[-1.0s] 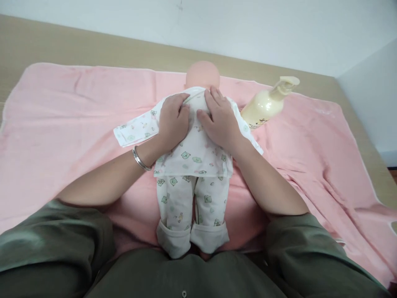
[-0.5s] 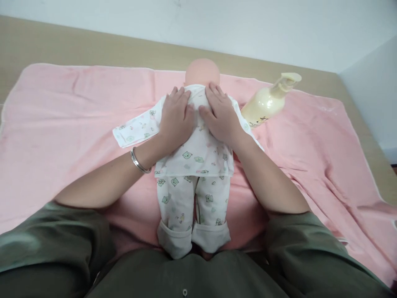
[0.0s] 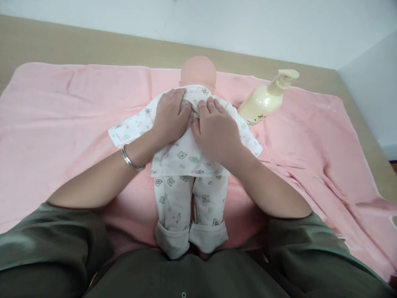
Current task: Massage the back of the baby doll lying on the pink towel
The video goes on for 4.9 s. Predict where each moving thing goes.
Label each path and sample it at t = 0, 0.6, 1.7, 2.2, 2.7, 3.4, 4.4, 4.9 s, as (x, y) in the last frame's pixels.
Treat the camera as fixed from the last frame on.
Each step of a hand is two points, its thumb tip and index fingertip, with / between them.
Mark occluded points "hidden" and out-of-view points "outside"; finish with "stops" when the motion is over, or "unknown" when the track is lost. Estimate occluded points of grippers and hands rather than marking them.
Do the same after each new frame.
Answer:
left hand: (187, 104)/(190, 94) (187, 100)/(193, 91) (191, 100)/(188, 90) (191, 106)/(195, 94) (198, 111)/(197, 94) (192, 113)/(194, 95) (199, 114)/(200, 97) (196, 109)/(192, 94)
right hand: (195, 119)/(200, 99) (196, 116)/(197, 99) (199, 103)/(204, 87) (199, 114)/(206, 96) (201, 104)/(210, 87) (203, 103)/(208, 90) (203, 99)/(202, 104) (201, 101)/(197, 104)

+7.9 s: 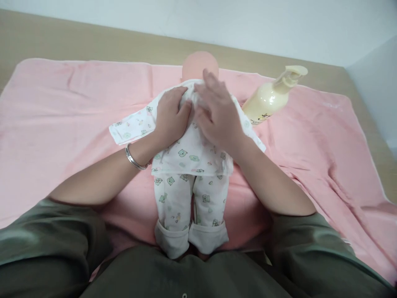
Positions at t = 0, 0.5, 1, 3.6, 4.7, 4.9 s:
right hand: (201, 105)/(189, 86) (301, 39)/outside (268, 40)/(278, 22) (183, 119)/(159, 94) (196, 108)/(203, 87) (188, 121)/(185, 96)

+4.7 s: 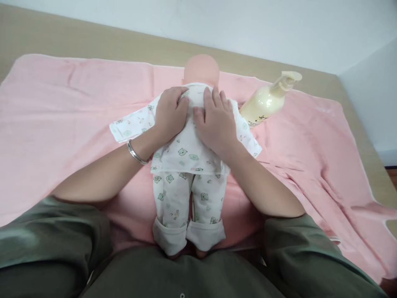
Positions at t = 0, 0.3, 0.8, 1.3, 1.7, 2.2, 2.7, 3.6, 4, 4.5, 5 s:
left hand: (184, 97)/(190, 92) (187, 92)/(190, 92) (196, 103)/(198, 92) (193, 108)/(196, 94) (186, 96)/(191, 90) (199, 104)/(196, 90) (195, 102)/(192, 91) (190, 98)/(196, 95) (194, 106)/(191, 90) (200, 103)/(199, 93) (191, 97)/(194, 90)
right hand: (196, 109)/(203, 89) (188, 121)/(186, 97) (199, 110)/(209, 93) (205, 100)/(209, 88) (199, 116)/(204, 100) (202, 104)/(206, 89) (199, 104)/(201, 86) (197, 113)/(205, 93) (203, 101)/(204, 86) (202, 104)/(192, 99) (202, 113)/(196, 108)

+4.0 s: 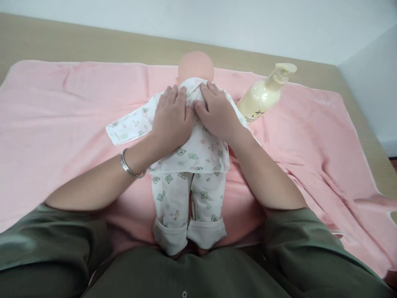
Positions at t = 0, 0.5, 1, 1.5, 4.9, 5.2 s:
left hand: (189, 104)/(186, 88) (195, 101)/(194, 90) (186, 95)/(189, 88) (191, 95)/(190, 89) unknown
right hand: (198, 98)/(199, 83) (196, 102)/(187, 97) (197, 111)/(191, 106) (195, 103)/(196, 85) (198, 105)/(186, 89) (195, 108)/(186, 89)

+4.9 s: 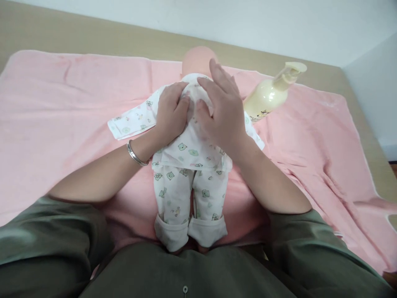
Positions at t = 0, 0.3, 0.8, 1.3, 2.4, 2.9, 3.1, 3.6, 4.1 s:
right hand: (202, 103)/(191, 86) (199, 106)/(191, 86) (204, 96)/(200, 67) (252, 64)/(251, 12) (271, 46)/(258, 71) (270, 59)/(257, 60) (273, 53)/(256, 35) (193, 102)/(181, 87) (187, 116)/(176, 90)

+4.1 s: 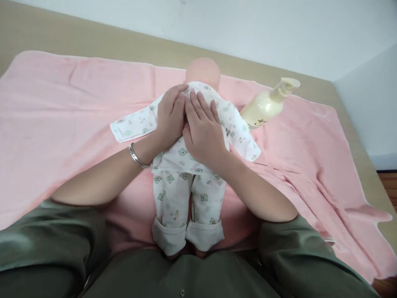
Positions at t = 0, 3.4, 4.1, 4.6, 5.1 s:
left hand: (186, 90)/(193, 86) (166, 71)/(205, 76) (188, 97)/(188, 93) (185, 100)/(190, 94) (186, 100)/(189, 93)
right hand: (188, 122)/(179, 96) (190, 118)/(183, 79) (194, 117)/(204, 96) (192, 122)/(200, 98) (193, 115)/(202, 93)

